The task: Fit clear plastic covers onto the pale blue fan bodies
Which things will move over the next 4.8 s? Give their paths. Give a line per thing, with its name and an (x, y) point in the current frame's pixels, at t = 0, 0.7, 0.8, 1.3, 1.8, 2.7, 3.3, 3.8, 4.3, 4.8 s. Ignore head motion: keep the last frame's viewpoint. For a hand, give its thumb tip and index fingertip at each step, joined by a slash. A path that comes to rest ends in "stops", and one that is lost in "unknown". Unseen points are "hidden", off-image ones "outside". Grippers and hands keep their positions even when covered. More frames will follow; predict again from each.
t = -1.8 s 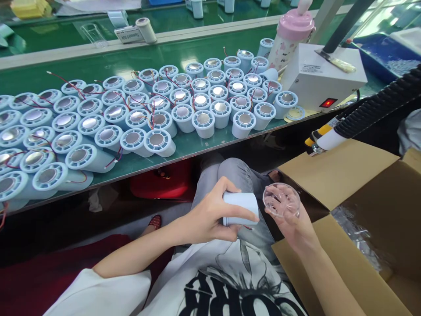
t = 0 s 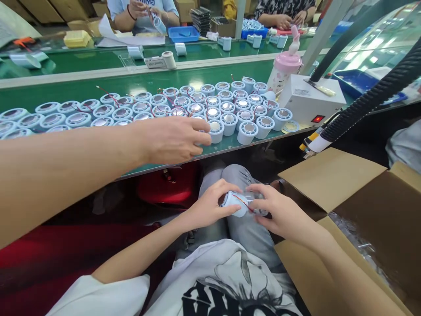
pale blue fan body: (235, 204) (233, 204) (234, 205) (240, 202) (243, 201) (251, 208) (253, 213) (254, 214) (252, 211) (255, 217)
clear plastic cover: (255, 203) (268, 203) (256, 207) (253, 203) (249, 200) (252, 208) (255, 213) (255, 214) (253, 211) (256, 217)
left hand: (241, 208)/(243, 194) (241, 200)/(242, 198) (244, 203)/(244, 200) (244, 224)/(251, 190) (245, 220)/(250, 187) (245, 228)/(256, 187) (247, 221)/(255, 190) (246, 242)/(258, 188) (248, 238)/(251, 194) (249, 249)/(259, 190)
right hand: (258, 213)/(251, 215) (262, 215)/(255, 200) (256, 216)/(247, 204) (251, 214)/(250, 201) (255, 208)/(256, 203) (252, 222)/(249, 194) (254, 226)/(249, 198) (263, 223)/(257, 202) (275, 214)/(255, 204) (268, 239)/(262, 199)

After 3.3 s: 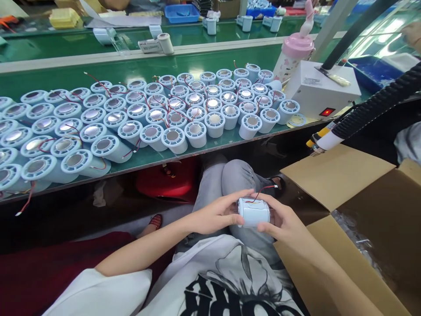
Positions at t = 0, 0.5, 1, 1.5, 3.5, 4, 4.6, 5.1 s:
pale blue fan body: (253, 212) (253, 215) (252, 212) (255, 218) (157, 54) stops
clear plastic cover: (255, 212) (255, 215) (253, 212) (257, 218) (158, 56) stops
pale blue fan body: hidden hidden hidden hidden (122, 164) (128, 163) (206, 201) (206, 212)
left hand: (247, 223)/(256, 189) (246, 246)/(259, 188) (247, 242)/(252, 194) (248, 253)/(261, 191) (120, 66)/(110, 74) (131, 172)/(127, 152) (213, 181)/(218, 194) (223, 204)/(228, 211)
right hand: (253, 227)/(249, 197) (264, 225)/(258, 201) (277, 218)/(255, 204) (269, 244)/(263, 201) unknown

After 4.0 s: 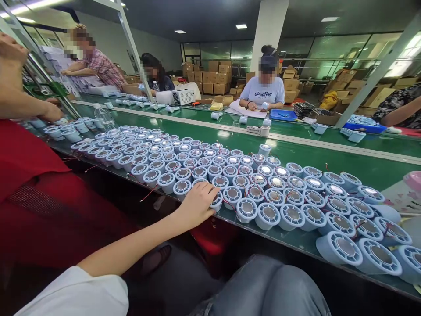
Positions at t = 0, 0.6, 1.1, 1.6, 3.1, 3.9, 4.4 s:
pale blue fan body: (214, 199) (274, 308) outside (293, 305) outside outside outside
left hand: (213, 209)/(219, 193) (294, 292)/(289, 312) outside outside/(311, 300) outside/(331, 313) outside outside/(320, 297)

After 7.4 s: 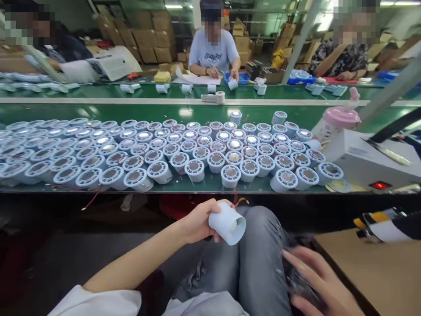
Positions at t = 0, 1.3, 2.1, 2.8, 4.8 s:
pale blue fan body: (227, 223) (264, 245) (269, 251) (271, 254) (230, 110)
clear plastic cover: hidden (270, 248) (271, 252) (274, 255) (230, 111)
left hand: (224, 210)/(231, 211) (264, 270)/(274, 225) (262, 281)/(280, 232) (261, 283)/(283, 237) (239, 105)/(234, 101)

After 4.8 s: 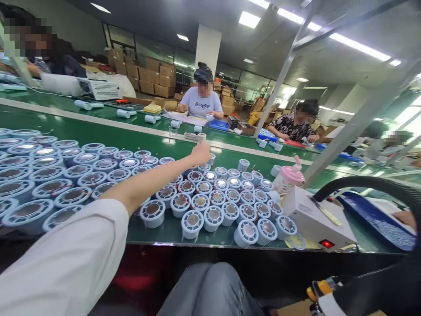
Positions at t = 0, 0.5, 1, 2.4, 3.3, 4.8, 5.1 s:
pale blue fan body: (209, 158) (251, 174) stops
clear plastic cover: (209, 159) (251, 175) stops
pale blue fan body: (193, 223) (196, 226) outside outside outside outside outside
left hand: (217, 156)/(214, 151) (207, 239)/(195, 221) (216, 280)/(218, 304) outside/(244, 313) outside outside outside/(248, 315)

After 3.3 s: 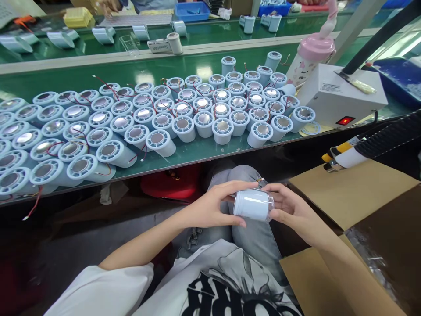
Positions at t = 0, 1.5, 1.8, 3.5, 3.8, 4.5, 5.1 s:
pale blue fan body: (251, 205) (253, 206) (256, 210) (191, 59) stops
clear plastic cover: (255, 205) (255, 206) (257, 210) (192, 61) stops
pale blue fan body: (160, 142) (160, 142) (160, 142) (156, 147) (169, 160) (225, 194) (238, 193)
clear plastic cover: hidden hidden hidden hidden hidden (293, 203) (255, 193)
left hand: (249, 231)/(260, 186) (251, 228)/(257, 186) (249, 229)/(259, 183) (169, 146)/(148, 146) (171, 166)/(169, 147) (232, 172)/(236, 184) (245, 214)/(247, 185)
right hand: (265, 210)/(261, 193) (264, 221)/(260, 200) (262, 224)/(256, 196) unknown

